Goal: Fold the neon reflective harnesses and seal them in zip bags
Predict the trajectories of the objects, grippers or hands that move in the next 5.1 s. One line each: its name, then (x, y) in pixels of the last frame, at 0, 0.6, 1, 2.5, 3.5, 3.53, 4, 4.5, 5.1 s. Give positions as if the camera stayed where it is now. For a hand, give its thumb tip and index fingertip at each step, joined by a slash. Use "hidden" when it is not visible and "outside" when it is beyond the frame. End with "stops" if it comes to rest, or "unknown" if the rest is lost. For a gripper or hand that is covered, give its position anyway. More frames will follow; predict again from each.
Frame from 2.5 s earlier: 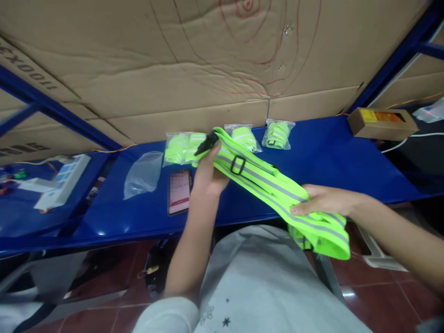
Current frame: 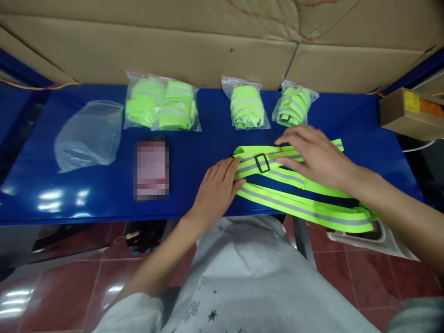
neon green reflective harness with black buckles: (295, 185) (284, 177) (284, 175) (280, 167) (280, 164) (279, 164) (277, 163) (279, 163) (286, 165)
left hand: (244, 181)/(240, 159) (243, 180)/(226, 152) (243, 180)/(224, 156) (219, 167)/(226, 159) (237, 181)/(237, 176) (236, 181)/(237, 175) (230, 185)/(235, 185) (231, 184)/(237, 158) (238, 182)/(240, 161)
right hand: (278, 161)/(276, 146) (301, 157)/(290, 144) (355, 198)/(329, 162) (315, 197)/(309, 186) (295, 172)/(299, 152) (294, 172)/(297, 150) (304, 162)/(297, 151) (311, 149)/(296, 139) (243, 179)/(237, 154)

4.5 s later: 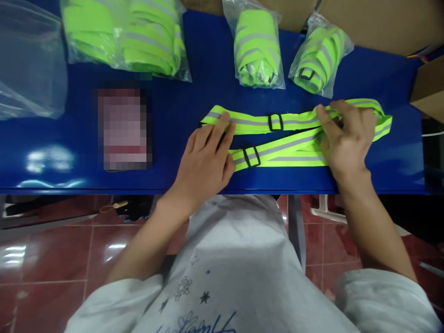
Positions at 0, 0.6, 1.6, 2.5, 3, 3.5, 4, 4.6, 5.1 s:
neon green reflective harness with black buckles: (291, 137) (304, 139) (313, 137) (339, 132) (347, 131) (352, 134) (350, 138) (337, 129) (341, 129)
left hand: (230, 158)/(240, 125) (240, 156)/(244, 129) (227, 196)/(247, 183) (279, 201)/(290, 188) (296, 187)/(301, 173) (294, 184)/(310, 171) (284, 208)/(297, 205) (272, 199)/(276, 203) (262, 193)/(278, 196)
right hand: (332, 123)/(316, 108) (246, 153)/(241, 120) (255, 221)/(259, 201) (297, 210)/(305, 187) (314, 194)/(311, 177) (317, 197)/(322, 176) (324, 222)/(311, 192) (326, 158)/(325, 136) (339, 171)/(330, 154)

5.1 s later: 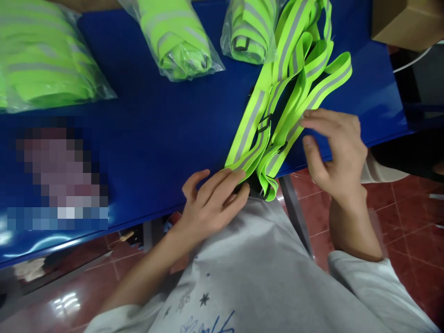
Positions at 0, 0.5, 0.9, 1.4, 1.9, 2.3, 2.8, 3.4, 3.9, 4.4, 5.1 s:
neon green reflective harness with black buckles: (288, 97) (281, 95) (281, 84) (281, 93) (279, 101) (282, 105) (275, 103) (272, 100) (279, 93) (280, 88) (284, 89)
left hand: (235, 191)/(250, 190) (228, 187)/(239, 184) (228, 189)/(239, 186) (231, 193)/(239, 189) (238, 194)/(242, 188) (235, 188)/(246, 181) (243, 190)/(245, 178) (242, 183)/(254, 168) (248, 189)/(248, 183) (251, 183)/(248, 167) (239, 181)/(244, 163)
right hand: (302, 143)/(288, 128) (296, 152)/(278, 147) (259, 144)/(243, 142) (267, 126)/(251, 128) (304, 174)/(279, 157) (314, 168)/(301, 162) (298, 99)/(310, 99) (292, 110)/(309, 117) (274, 104)/(286, 114) (291, 135)/(280, 125) (263, 159)/(265, 162)

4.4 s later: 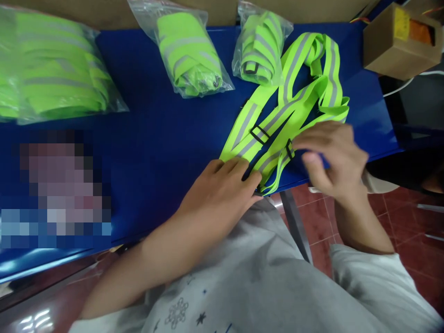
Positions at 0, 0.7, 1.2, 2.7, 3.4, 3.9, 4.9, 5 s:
neon green reflective harness with black buckles: (288, 113) (292, 114) (294, 112) (312, 130) (321, 193) (320, 178) (313, 129) (312, 129)
left hand: (257, 198)/(254, 182) (245, 195)/(250, 178) (261, 195)/(250, 181) (287, 221)/(305, 180) (283, 221)/(304, 207) (299, 124)/(328, 117) (332, 141)/(341, 140) (337, 145)/(346, 138)
right hand: (297, 155)/(288, 146) (272, 177)/(272, 179) (272, 170)/(264, 173) (321, 219)/(317, 212) unknown

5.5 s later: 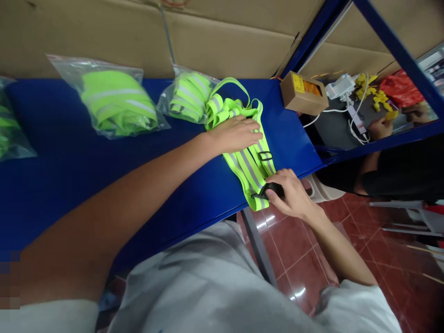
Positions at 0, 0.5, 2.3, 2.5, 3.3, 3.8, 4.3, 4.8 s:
neon green reflective harness with black buckles: (243, 146) (242, 139) (243, 132) (242, 129) (240, 132) (241, 134) (237, 130) (237, 131)
left hand: (255, 140)/(259, 138) (242, 182)/(242, 175) (261, 158)/(269, 150) (253, 148)/(265, 142) (263, 162)/(271, 156) (264, 169)/(272, 162) (254, 168)/(267, 156) (255, 152)/(264, 146)
right hand: (267, 190)/(264, 183) (269, 192)/(269, 177) (255, 187)/(248, 175) (244, 198)/(242, 173) (242, 212)/(240, 184) (248, 206)/(245, 195) (240, 188)/(235, 178) (234, 199)/(232, 181)

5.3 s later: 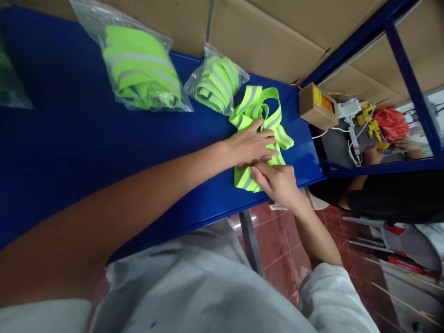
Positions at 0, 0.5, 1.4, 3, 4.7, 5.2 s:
neon green reflective harness with black buckles: (261, 137) (261, 139) (257, 138) (283, 221) hidden hidden
left hand: (265, 158)/(277, 155) (269, 154)/(274, 155) (268, 191)/(269, 178) (281, 248)/(315, 172) unknown
right hand: (253, 168)/(256, 175) (241, 192)/(245, 172) (267, 189)/(276, 162) (316, 226)/(333, 225) unknown

